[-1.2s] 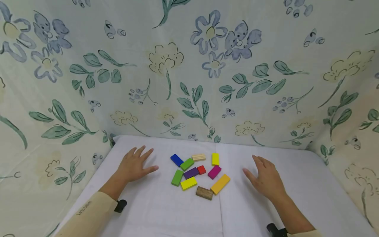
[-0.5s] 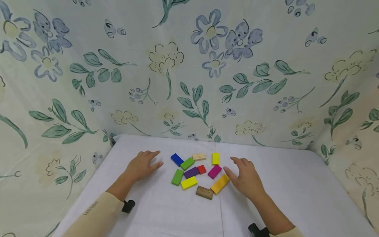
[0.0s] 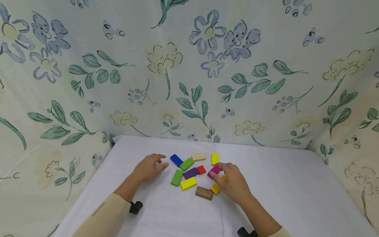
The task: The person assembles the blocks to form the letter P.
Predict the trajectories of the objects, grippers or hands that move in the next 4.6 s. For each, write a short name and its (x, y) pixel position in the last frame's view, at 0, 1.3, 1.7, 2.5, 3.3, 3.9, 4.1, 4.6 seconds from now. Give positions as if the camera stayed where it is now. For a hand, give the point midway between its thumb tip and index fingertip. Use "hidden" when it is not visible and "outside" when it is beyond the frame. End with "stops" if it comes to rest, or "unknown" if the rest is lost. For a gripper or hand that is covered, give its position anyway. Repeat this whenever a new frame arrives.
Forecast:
green block: (176, 177) (176, 177) (176, 177) (176, 177) (176, 177) (176, 177) (176, 177) (174, 167)
left hand: (169, 162) (181, 160) (180, 159) (178, 158) (179, 153) (179, 152) unknown
right hand: (216, 171) (181, 180) (181, 178) (180, 178) (180, 178) (180, 179) (180, 179) (178, 169)

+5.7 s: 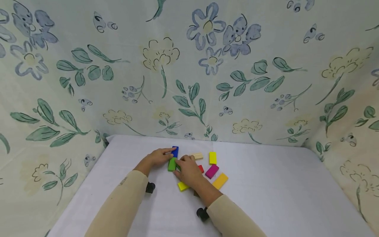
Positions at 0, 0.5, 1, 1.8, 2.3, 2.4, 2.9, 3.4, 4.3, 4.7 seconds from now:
green block: (183, 164) (183, 164) (184, 163) (185, 164) (185, 164) (185, 164) (185, 163) (182, 165) (171, 175) (172, 175)
right hand: (176, 167) (177, 166) (188, 164) (187, 165) (188, 166) (188, 166) (187, 165) (183, 168) (172, 178) (176, 175)

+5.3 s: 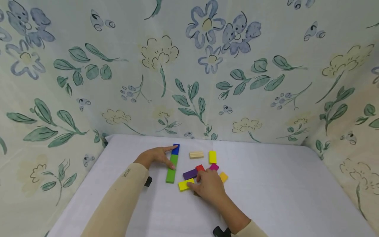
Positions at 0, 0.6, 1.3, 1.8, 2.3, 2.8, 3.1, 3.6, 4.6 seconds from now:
yellow block: (187, 185) (189, 182) (181, 184) (168, 193) (168, 189) stops
long orange block: (223, 178) (223, 178) (223, 178) (223, 178) (223, 178) (223, 178) (221, 180) (218, 182) (215, 181)
right hand: (195, 185) (193, 184) (184, 189) (171, 197) (171, 194) (179, 187) (205, 178) (222, 185) (219, 184)

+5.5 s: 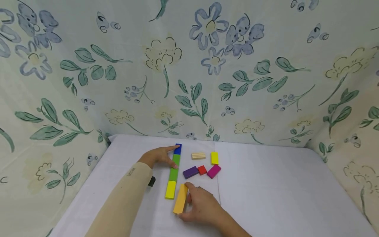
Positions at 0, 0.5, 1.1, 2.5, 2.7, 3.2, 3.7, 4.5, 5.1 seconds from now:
long orange block: (180, 199) (167, 221) (164, 219) (165, 213) stops
dark brown wooden block: (205, 193) (205, 193) (205, 193) (205, 193) (205, 193) (205, 193) (205, 193) (204, 192) (195, 171)
right hand: (184, 201) (168, 225) (163, 225) (165, 218) (165, 218) (178, 207) (209, 197) (210, 198) (203, 175)

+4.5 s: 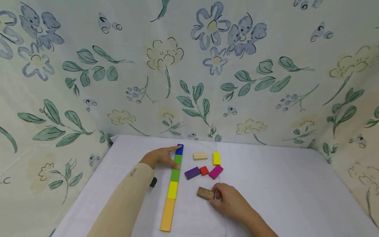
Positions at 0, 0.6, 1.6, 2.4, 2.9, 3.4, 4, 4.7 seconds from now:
dark brown wooden block: (205, 194) (197, 172) (192, 147) stops
right hand: (213, 199) (205, 176) (198, 146) (196, 149) (196, 149) (199, 146) (206, 155) (206, 157)

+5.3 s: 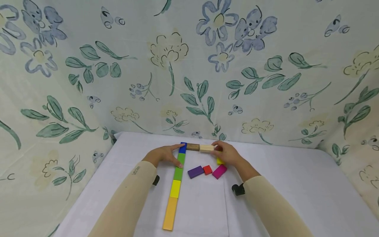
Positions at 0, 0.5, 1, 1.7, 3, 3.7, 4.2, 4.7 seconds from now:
right hand: (214, 151) (214, 151) (214, 150) (214, 149) (215, 148) (227, 159) (223, 159) (221, 159)

